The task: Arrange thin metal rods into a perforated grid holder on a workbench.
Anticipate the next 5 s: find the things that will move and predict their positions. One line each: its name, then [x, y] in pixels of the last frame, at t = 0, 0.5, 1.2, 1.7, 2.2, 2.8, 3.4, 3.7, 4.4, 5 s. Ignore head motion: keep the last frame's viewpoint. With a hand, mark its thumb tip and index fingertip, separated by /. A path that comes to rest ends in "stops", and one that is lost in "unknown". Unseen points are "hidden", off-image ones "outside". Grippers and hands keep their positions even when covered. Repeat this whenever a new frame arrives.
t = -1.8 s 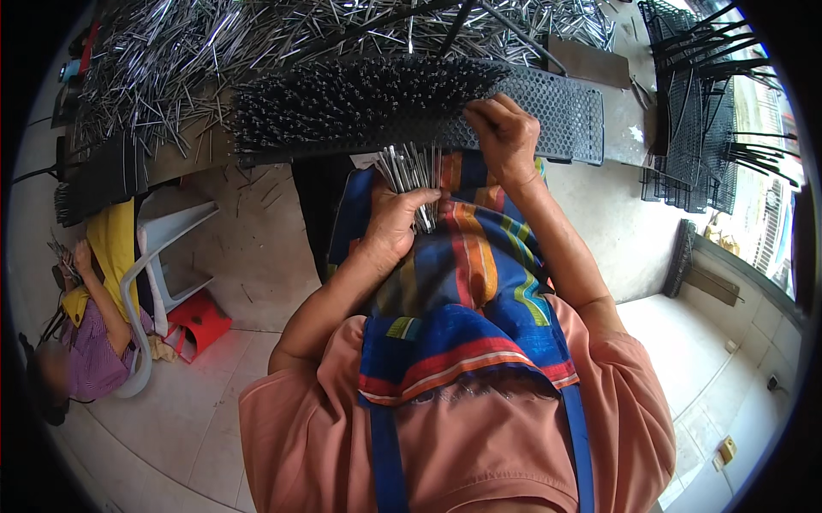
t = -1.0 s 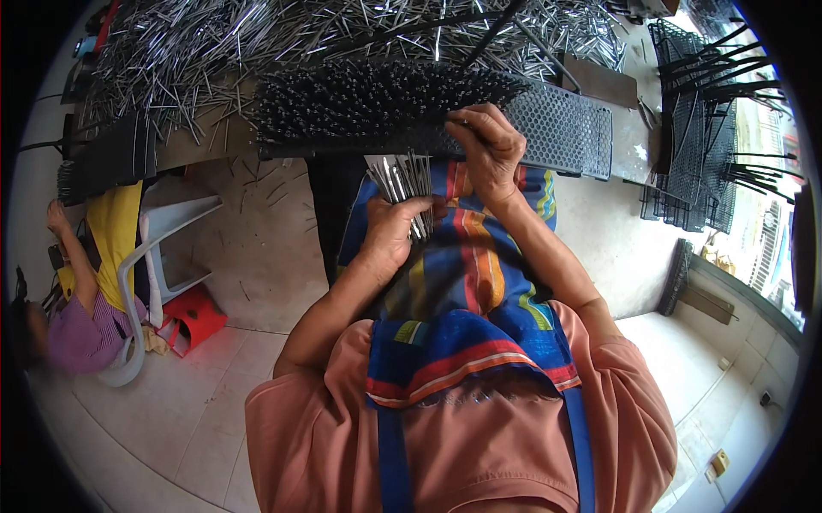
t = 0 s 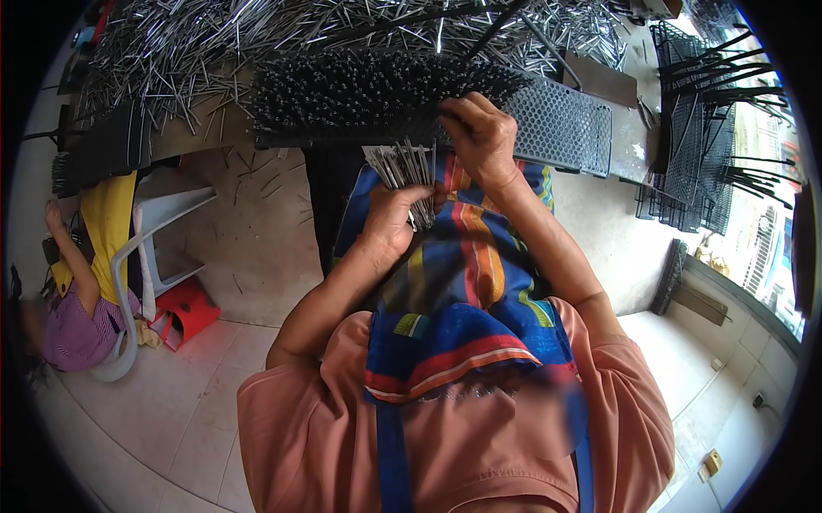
bundle of thin metal rods: [408, 177] [408, 174] [417, 178] [416, 182] [419, 176] [415, 173] [432, 177] [429, 170] [428, 177] [425, 176]
left hand: [432, 190]/[434, 178] [431, 185]/[431, 172] [446, 189]/[445, 172] [443, 205]/[433, 171] [444, 192]/[435, 168] [447, 190]/[443, 173] [457, 198]/[450, 168] [455, 189]/[451, 171] [453, 195]/[448, 170] [451, 193]/[448, 165]
right hand: [446, 118]/[446, 107] [430, 117]/[431, 103] [452, 159]/[456, 163] [470, 111]/[474, 105] [459, 112]/[464, 105] [481, 139]/[483, 147] [470, 149]/[474, 135] [484, 155]/[485, 157] [482, 122]/[487, 114] [476, 125]/[480, 119]

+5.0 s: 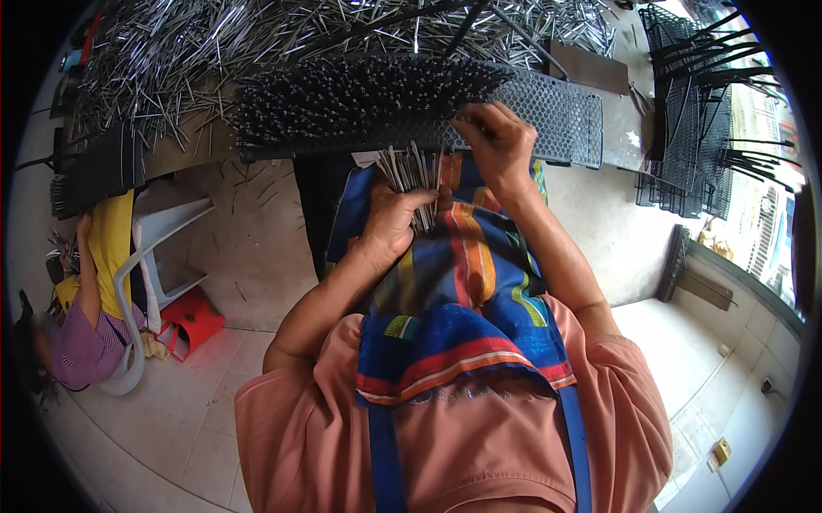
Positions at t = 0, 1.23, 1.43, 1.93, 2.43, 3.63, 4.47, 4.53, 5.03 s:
bundle of thin metal rods: [410, 180] [412, 184] [413, 185] [414, 184] [409, 180] [385, 190] stops
left hand: [437, 195]/[433, 166] [437, 203]/[433, 177] [437, 203]/[430, 170] [437, 202]/[430, 169] [432, 201]/[429, 172] [410, 199]/[409, 185] [413, 200]/[412, 184] [413, 201]/[412, 185] [407, 198]/[408, 182]
right hand: [457, 124]/[461, 118] [474, 120]/[477, 111] [474, 121]/[478, 113] [461, 123]/[466, 111] [468, 128]/[471, 119] [431, 120]/[430, 112] [419, 127]/[417, 117] [415, 125]/[415, 115] [407, 119]/[397, 104]

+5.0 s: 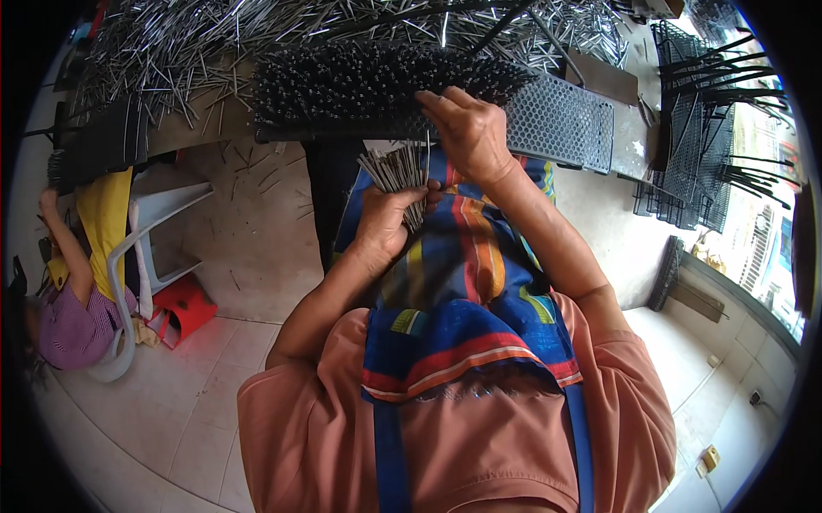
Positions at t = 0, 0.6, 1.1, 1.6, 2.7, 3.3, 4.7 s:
bundle of thin metal rods: [402, 177] [405, 177] [408, 176] [409, 175] [419, 177] [420, 179] [414, 190]
left hand: [424, 189]/[425, 173] [434, 188]/[437, 170] [432, 186]/[436, 174] [435, 185]/[436, 172] [442, 194]/[445, 175] [446, 196]/[449, 178] [435, 204]/[439, 189]
right hand: [432, 110]/[424, 94] [450, 144]/[451, 147] [455, 114]/[458, 105] [453, 115]/[455, 103] [479, 121]/[479, 112] [461, 177]/[455, 159] [467, 124]/[469, 111]

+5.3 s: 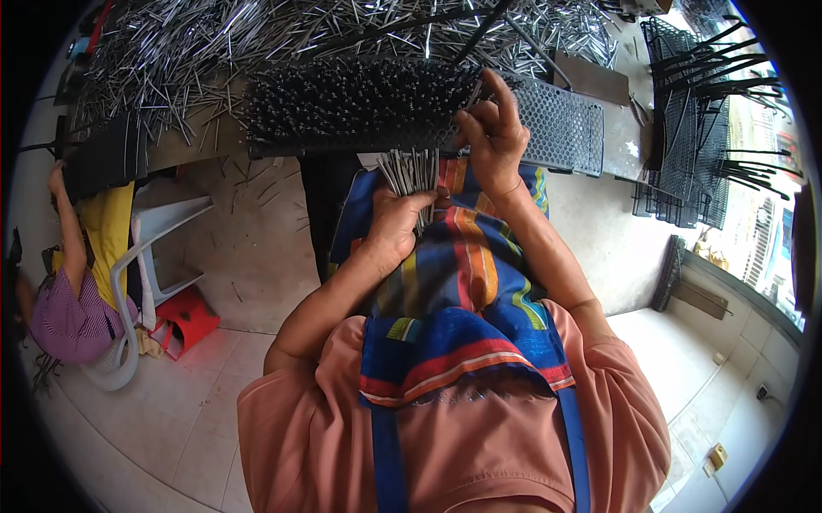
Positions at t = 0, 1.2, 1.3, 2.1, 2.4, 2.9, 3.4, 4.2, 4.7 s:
left hand: [436, 195]/[435, 175] [438, 190]/[441, 177] [440, 192]/[441, 175] [441, 199]/[435, 172] [442, 201]/[436, 174] [445, 202]/[441, 173] [442, 201]/[442, 178] [441, 201]/[442, 180] [449, 203]/[451, 181]
right hand: [465, 117]/[476, 86] [458, 136]/[449, 118] [459, 140]/[452, 124] [486, 126]/[489, 120] [469, 129]/[471, 119] [477, 134]/[479, 124] [491, 144]/[491, 143] [489, 125]/[492, 117] [453, 179]/[453, 177]

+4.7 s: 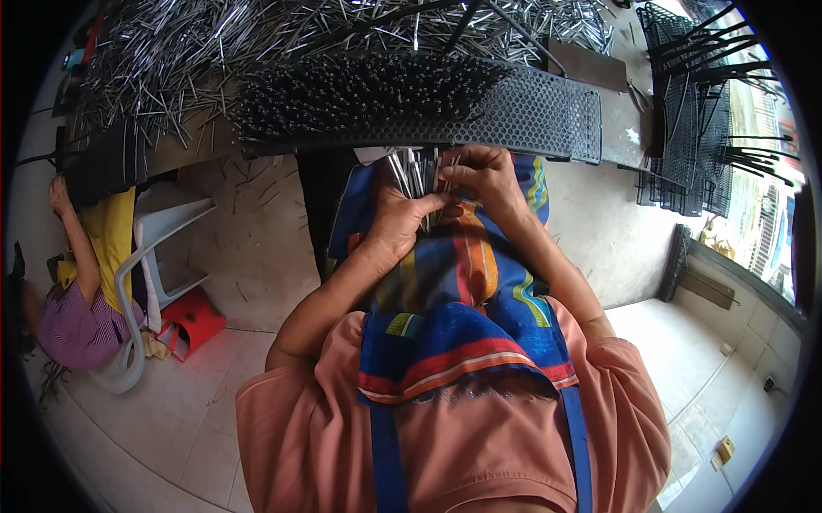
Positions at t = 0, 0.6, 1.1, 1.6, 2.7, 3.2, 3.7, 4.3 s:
bundle of thin metal rods: [415, 182] [383, 190] [383, 189] [380, 189] [385, 186] [389, 186] stops
left hand: [445, 195]/[445, 173] [404, 198]/[408, 187] [406, 195]/[404, 178] [404, 195]/[403, 179] [407, 193]/[407, 176] [414, 191]/[415, 174] [411, 191]/[417, 179] [417, 192]/[420, 179]
right hand: [447, 170]/[447, 168] [420, 130]/[419, 119] [406, 162]/[399, 152] [419, 169]/[409, 157] [389, 119]/[388, 112] [414, 153]/[418, 146] [436, 110]/[439, 106] [428, 116]/[430, 109]

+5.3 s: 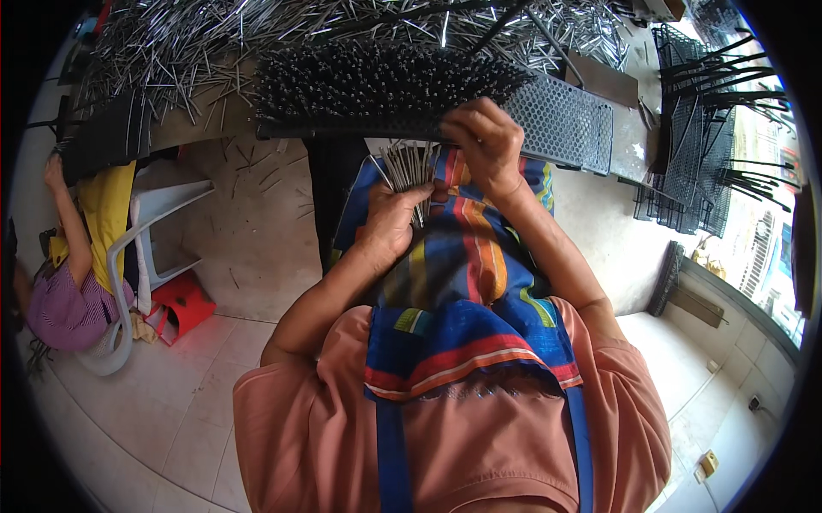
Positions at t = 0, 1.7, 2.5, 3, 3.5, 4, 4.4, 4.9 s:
bundle of thin metal rods: [408, 176] [419, 173] [422, 177] [418, 175] [389, 183] stops
left hand: [431, 185]/[433, 173] [444, 181]/[447, 169] [441, 187]/[447, 172] [443, 187]/[445, 169] [407, 182]/[414, 174] stops
right hand: [445, 129]/[447, 121] [468, 119]/[469, 109] [490, 122]/[494, 117] [476, 134]/[479, 128] [438, 124]/[441, 120] [415, 122]/[414, 111] [420, 146]/[424, 136] [450, 122]/[451, 118]

